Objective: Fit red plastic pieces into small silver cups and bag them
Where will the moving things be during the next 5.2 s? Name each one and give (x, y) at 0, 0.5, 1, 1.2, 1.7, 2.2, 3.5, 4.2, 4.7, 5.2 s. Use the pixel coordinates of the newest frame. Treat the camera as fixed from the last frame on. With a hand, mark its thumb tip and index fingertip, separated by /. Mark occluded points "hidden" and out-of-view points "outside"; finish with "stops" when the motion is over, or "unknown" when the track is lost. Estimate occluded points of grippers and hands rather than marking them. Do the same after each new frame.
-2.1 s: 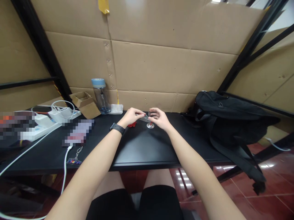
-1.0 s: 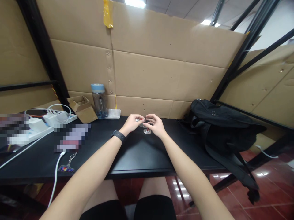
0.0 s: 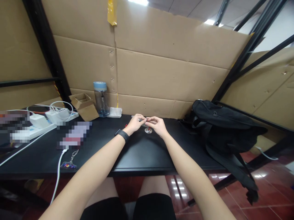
small silver cup: (147, 120) (148, 118) (158, 113) (152, 120) (150, 129) (152, 132) (149, 121) (150, 124) (154, 125) (152, 127)
small silver cup: (148, 130) (148, 130) (148, 130) (148, 130) (144, 132) (144, 121) (146, 121) hidden hidden hidden
red plastic piece: (146, 121) (150, 119) (162, 114) (154, 119) hidden hidden hidden (150, 124) (154, 125) (153, 127)
left hand: (145, 120)/(145, 121) (141, 114)/(141, 115) (136, 112)/(136, 114) (141, 116)/(141, 117) (145, 131)/(144, 131) (142, 121)/(141, 122) (146, 120)/(145, 121) (143, 129)/(144, 127) (146, 130)/(145, 129) (148, 132)/(147, 129)
right hand: (146, 124)/(149, 122) (151, 118)/(152, 120) (163, 112)/(161, 113) (157, 117)/(157, 118) (149, 128)/(148, 126) (156, 131)/(154, 133) (149, 119)/(150, 121) (148, 128)/(147, 122) (152, 130)/(152, 125) (149, 132)/(152, 130)

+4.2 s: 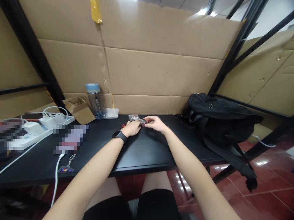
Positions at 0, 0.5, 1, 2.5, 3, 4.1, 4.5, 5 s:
left hand: (140, 127)/(142, 125) (143, 128)/(143, 127) (146, 130)/(144, 127) (146, 131)/(149, 126) (142, 135)/(145, 134) (139, 126)/(143, 126) (142, 125)/(141, 125) (134, 119)/(136, 118)
right hand: (145, 126)/(143, 120) (149, 127)/(149, 123) (147, 130)/(149, 128) (149, 125)/(149, 121) (147, 123)/(148, 120) (148, 128)/(145, 125) (148, 123)/(147, 124) (146, 129)/(143, 129)

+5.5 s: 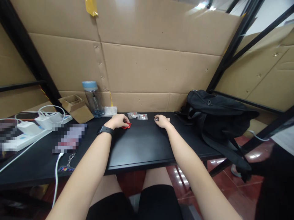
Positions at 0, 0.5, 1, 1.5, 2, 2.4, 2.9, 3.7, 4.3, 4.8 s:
small silver cup: (157, 119) (158, 120) (155, 116) (145, 118) (144, 117) (143, 117) (143, 117) (142, 117) (149, 131) (149, 131)
red plastic piece: hidden hidden hidden hidden hidden hidden (141, 118) (146, 125) (150, 130) (150, 130)
left hand: (129, 126)/(129, 124) (129, 123)/(130, 123) (129, 124)/(130, 124) (138, 122)/(138, 122) (142, 119)/(142, 119) (141, 119)/(142, 120) (141, 118)/(142, 119) (141, 116)/(140, 117) (139, 123)/(138, 125) (141, 121)/(141, 120)
right hand: (156, 121)/(154, 118) (158, 123)/(155, 119) (154, 121)/(153, 115) (143, 126)/(142, 117) (143, 124)/(144, 116) (143, 123)/(145, 115) (142, 123)/(145, 116) (145, 119)/(145, 121) (152, 119)/(150, 119) (158, 124)/(158, 120)

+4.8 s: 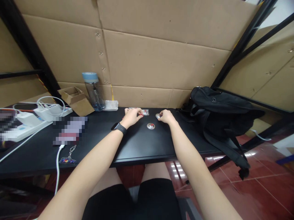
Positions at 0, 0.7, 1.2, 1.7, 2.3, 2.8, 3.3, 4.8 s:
small silver cup: (151, 126) (151, 126) (151, 126) (151, 126) (151, 126) (150, 127) (144, 113) (148, 124)
small silver cup: (158, 116) (146, 110) (146, 109) (146, 111) (153, 121) (153, 122) (151, 114) (149, 122)
red plastic piece: (141, 114) (144, 112) (144, 110) (145, 110) hidden hidden (152, 114) hidden
left hand: (143, 116)/(142, 115) (144, 111)/(144, 112) (144, 110)/(145, 111) (144, 110)/(145, 111) (145, 115)/(145, 112) (150, 124)/(149, 126) (143, 116)/(141, 116) (131, 111)/(132, 111)
right hand: (159, 120)/(159, 116) (145, 115)/(147, 108) (147, 114)/(148, 108) (147, 113)/(146, 110) (154, 119)/(154, 119) (155, 122)/(152, 122) (151, 114)/(151, 114) (148, 120)/(147, 118)

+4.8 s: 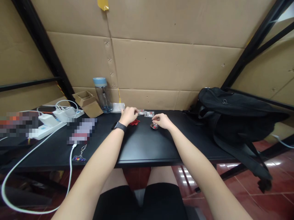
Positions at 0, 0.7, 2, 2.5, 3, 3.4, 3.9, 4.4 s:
small clear plastic bag: hidden (121, 104) (156, 118) (156, 118) (155, 116) (153, 116) (152, 117) (156, 117)
left hand: (137, 113)/(138, 113) (119, 105)/(119, 105) (155, 129)/(156, 121) (156, 125)/(155, 122) (150, 113)/(149, 111) (152, 112)/(149, 111) (152, 113)/(151, 113) (152, 123)/(155, 119)
right hand: (153, 122)/(152, 121) (160, 129)/(154, 123) (161, 127)/(159, 125) (159, 125)/(159, 124) (159, 114)/(161, 115) (155, 112)/(158, 113) (154, 114)/(153, 110) (161, 110)/(162, 106)

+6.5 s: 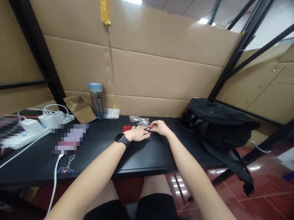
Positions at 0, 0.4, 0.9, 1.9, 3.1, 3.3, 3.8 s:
small clear plastic bag: (147, 128) (145, 125) (146, 129) (145, 126) (151, 117) stops
left hand: (150, 136)/(152, 135) (147, 141)/(150, 137) (144, 132)/(144, 128) (143, 129)/(144, 128) (138, 121)/(139, 117) (133, 127)/(133, 126) (133, 128)/(132, 131)

